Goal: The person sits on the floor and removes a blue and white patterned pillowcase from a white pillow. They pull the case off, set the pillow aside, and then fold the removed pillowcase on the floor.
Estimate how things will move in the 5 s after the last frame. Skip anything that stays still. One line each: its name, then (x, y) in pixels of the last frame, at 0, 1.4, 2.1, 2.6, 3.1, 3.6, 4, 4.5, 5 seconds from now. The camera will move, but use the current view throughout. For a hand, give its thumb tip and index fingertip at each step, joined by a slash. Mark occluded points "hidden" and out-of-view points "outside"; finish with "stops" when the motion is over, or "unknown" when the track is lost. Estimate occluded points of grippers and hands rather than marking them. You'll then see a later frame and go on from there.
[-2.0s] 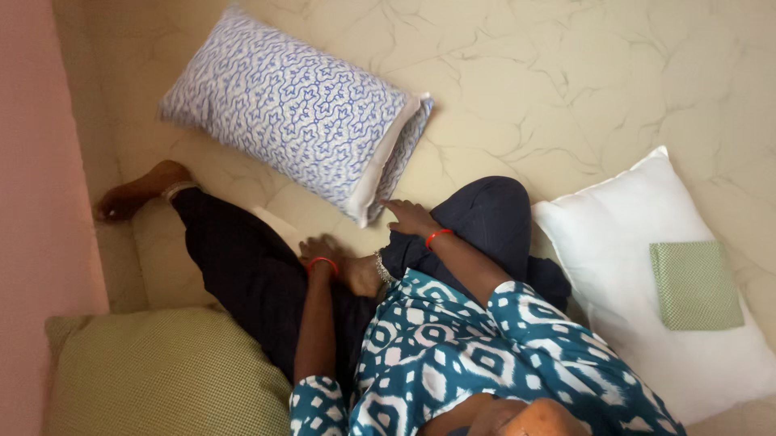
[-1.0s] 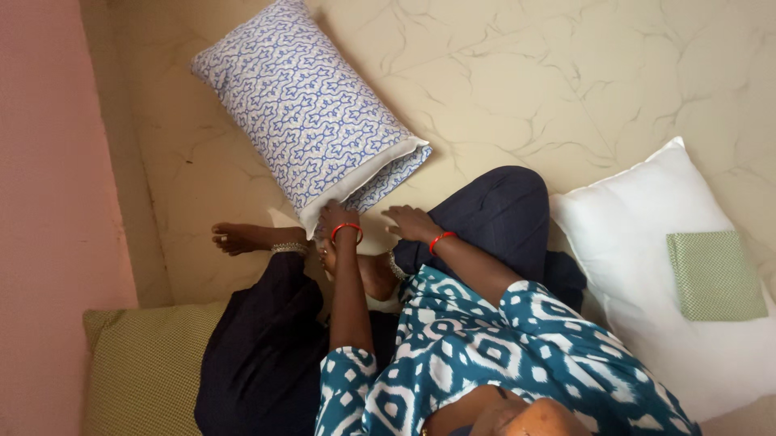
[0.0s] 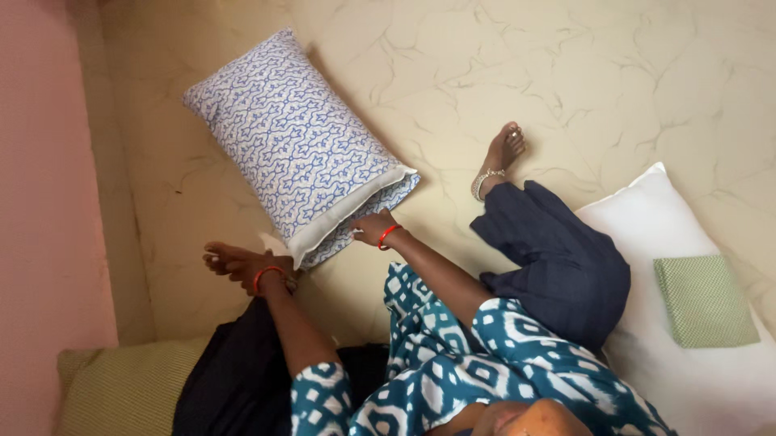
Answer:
blue and white patterned pillowcase: (299, 145) (290, 129) (290, 129) (290, 129) (290, 129) (290, 129) (290, 129) (274, 118) (278, 118)
white pillow: (346, 206) (361, 180) (361, 180) (361, 180) (361, 180) (361, 180) (361, 180) (349, 187) (329, 205)
left hand: (264, 247)/(214, 252) (446, 284)/(440, 274) (439, 288)/(433, 274) (466, 278)/(454, 267) (472, 291)/(469, 286) (367, 242)/(358, 221) (366, 211)/(360, 186) (310, 210)/(285, 213) (299, 214)/(283, 208)
right hand: (353, 234)/(351, 225) (381, 290)/(381, 288) (416, 234)/(417, 231) (531, 175)/(554, 153) (453, 183)/(463, 157) (396, 218)/(403, 198) (394, 224)/(395, 199) (392, 233)/(392, 203) (391, 231)/(393, 205)

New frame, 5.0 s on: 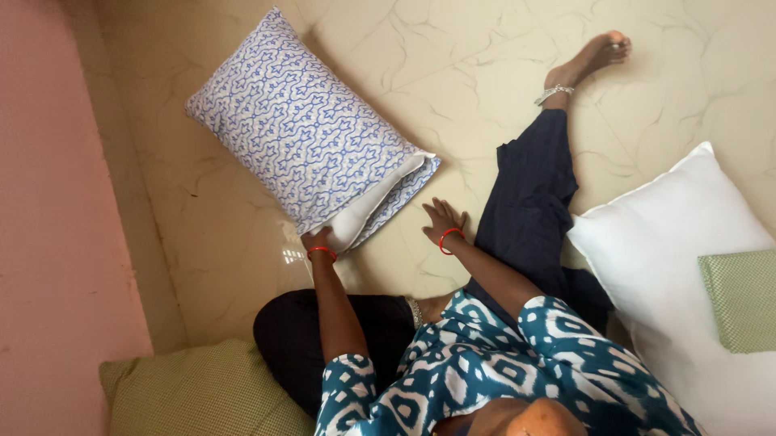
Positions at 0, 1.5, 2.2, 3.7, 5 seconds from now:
blue and white patterned pillowcase: (308, 131) (362, 167) (360, 162) (360, 198) (335, 173)
white pillow: (361, 212) (423, 262) (408, 246) (414, 292) (390, 260)
left hand: (331, 219)/(315, 214) (398, 263)/(384, 279) (359, 253)/(356, 262) (347, 257)/(352, 258) (362, 260)/(357, 254)
right hand: (423, 231)/(423, 204) (447, 203)/(452, 193) (461, 199)/(452, 208) (474, 199)/(460, 206) (455, 214)/(451, 199)

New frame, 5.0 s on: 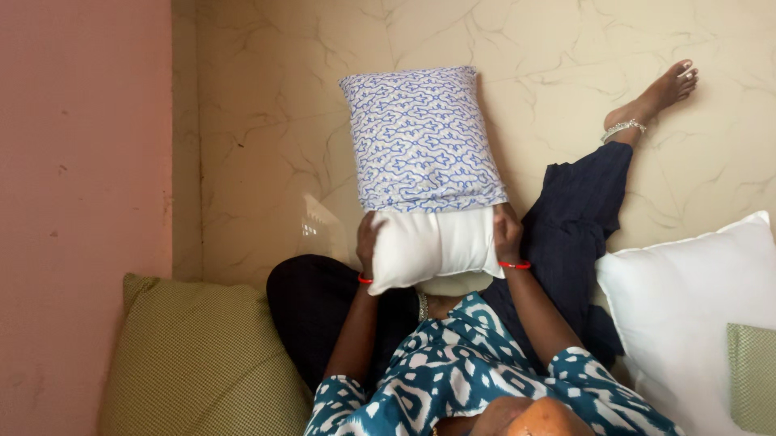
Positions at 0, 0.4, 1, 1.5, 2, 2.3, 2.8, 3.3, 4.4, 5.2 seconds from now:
blue and white patterned pillowcase: (420, 139) (421, 164) (410, 159) (410, 157) (405, 157) (407, 154) (405, 155) (407, 157) (411, 156) (431, 160)
white pillow: (435, 242) (477, 256) (447, 261) (450, 257) (448, 257) (441, 257) (438, 259) (439, 260) (440, 259) (428, 265)
left hand: (394, 240)/(391, 233) (431, 270)/(433, 266) (403, 265)/(410, 264) (409, 253)/(410, 242) (406, 250)/(385, 235) (383, 227)/(385, 229) (377, 227)/(382, 238) (379, 227)/(383, 235) (388, 234)/(385, 243) (502, 276)/(498, 273)
right hand: (498, 217)/(496, 202) (431, 256)/(420, 244) (493, 191)/(492, 208) (497, 191)/(492, 202) (500, 187)/(500, 211) (502, 189)/(498, 210) (501, 187)/(496, 207) (503, 189)/(498, 211) (507, 199)/(504, 207) (490, 231)/(492, 231)

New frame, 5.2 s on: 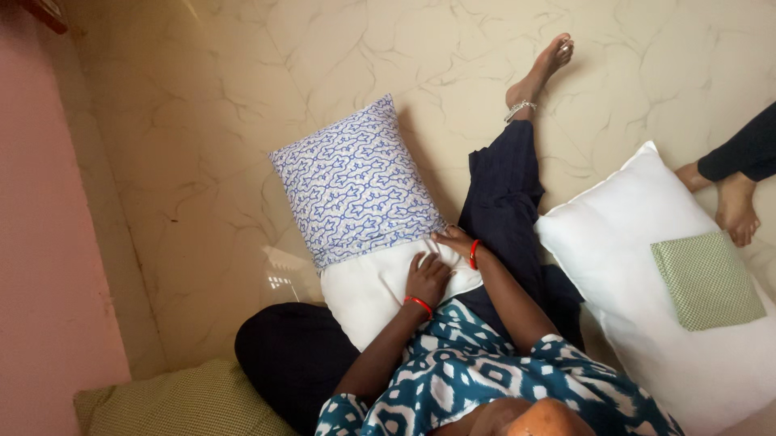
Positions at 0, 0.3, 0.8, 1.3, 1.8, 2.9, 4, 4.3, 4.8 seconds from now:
blue and white patterned pillowcase: (355, 184) (357, 187) (345, 170) (343, 175) (333, 185) (355, 180) (344, 181) (346, 176) (366, 168)
white pillow: (382, 285) (383, 286) (387, 259) (390, 262) (409, 249) (403, 314) (384, 296) (385, 301) (405, 304)
left hand: (451, 273)/(447, 272) (457, 279)/(449, 280) (458, 285)/(454, 285) (352, 261)/(330, 254) (351, 257)/(339, 272) (374, 249)/(364, 241) (349, 267)/(333, 253) (336, 245)/(334, 257) (385, 262)/(371, 242)
right hand: (430, 234)/(433, 233) (418, 237)/(436, 230) (403, 184)/(416, 187) (410, 231)/(412, 216) (358, 315)/(368, 310) (357, 265)/(353, 258) (409, 207)/(404, 212) (406, 216)/(398, 225) (426, 222)/(424, 222)

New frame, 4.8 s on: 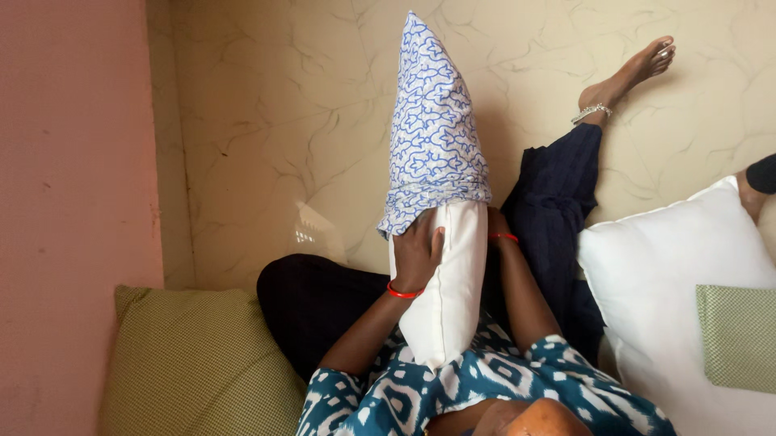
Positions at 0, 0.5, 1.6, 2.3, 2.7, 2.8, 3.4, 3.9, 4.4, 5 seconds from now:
blue and white patterned pillowcase: (435, 131) (442, 141) (464, 112) (498, 119) (492, 116) (479, 113) (475, 119) (495, 115) (502, 112) (515, 105)
white pillow: (443, 276) (451, 287) (452, 253) (414, 205) (429, 216) (435, 221) (434, 229) (433, 223) (443, 214) (423, 170)
left hand: (440, 228)/(431, 204) (494, 269)/(495, 253) (521, 276)/(522, 266) (394, 199)/(365, 183) (418, 212)/(400, 212) (431, 222)/(416, 222) (436, 253)/(424, 260) (428, 245)/(412, 244) (422, 241)/(403, 229) (413, 229)/(426, 201)
right hand: (477, 201)/(474, 201) (459, 225)/(474, 208) (443, 182)/(469, 160) (476, 185)/(487, 182) (446, 187)/(472, 176) (443, 182)/(466, 169) (387, 164)/(386, 161) (420, 154)/(422, 153) (517, 176)/(524, 169) (512, 169)/(501, 166)

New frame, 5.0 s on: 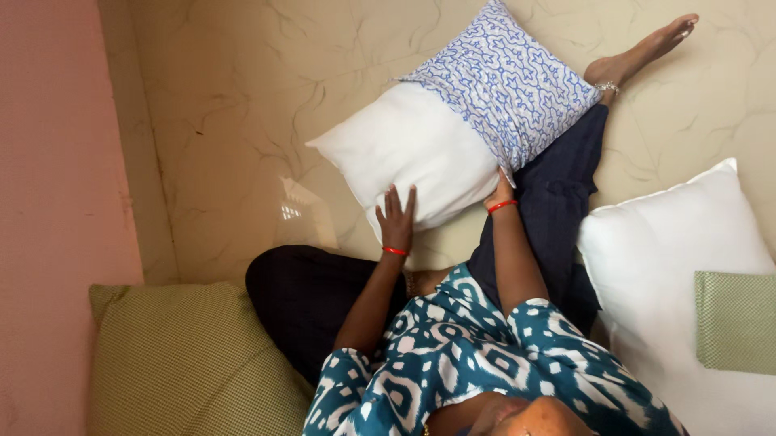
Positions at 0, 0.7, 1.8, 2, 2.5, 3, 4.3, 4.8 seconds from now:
blue and white patterned pillowcase: (507, 87) (488, 103) (479, 105) (492, 124) (440, 128) (440, 124) (430, 123) (421, 132)
white pillow: (410, 155) (387, 203) (372, 183) (367, 204) (296, 164) (291, 147) stops
left hand: (399, 217)/(412, 189) (402, 222)/(391, 194) (391, 214)/(398, 192) (362, 216)/(367, 194) (353, 210)/(350, 206) (400, 202)/(408, 204) (351, 190)/(368, 190) (328, 197)/(337, 201)
right hand: (502, 155)/(490, 151) (416, 168)/(413, 149) (446, 176)/(466, 151) (449, 178)/(456, 155) (453, 190)/(452, 205) (431, 194)/(428, 196) (467, 173)/(462, 177) (490, 168)/(477, 182)

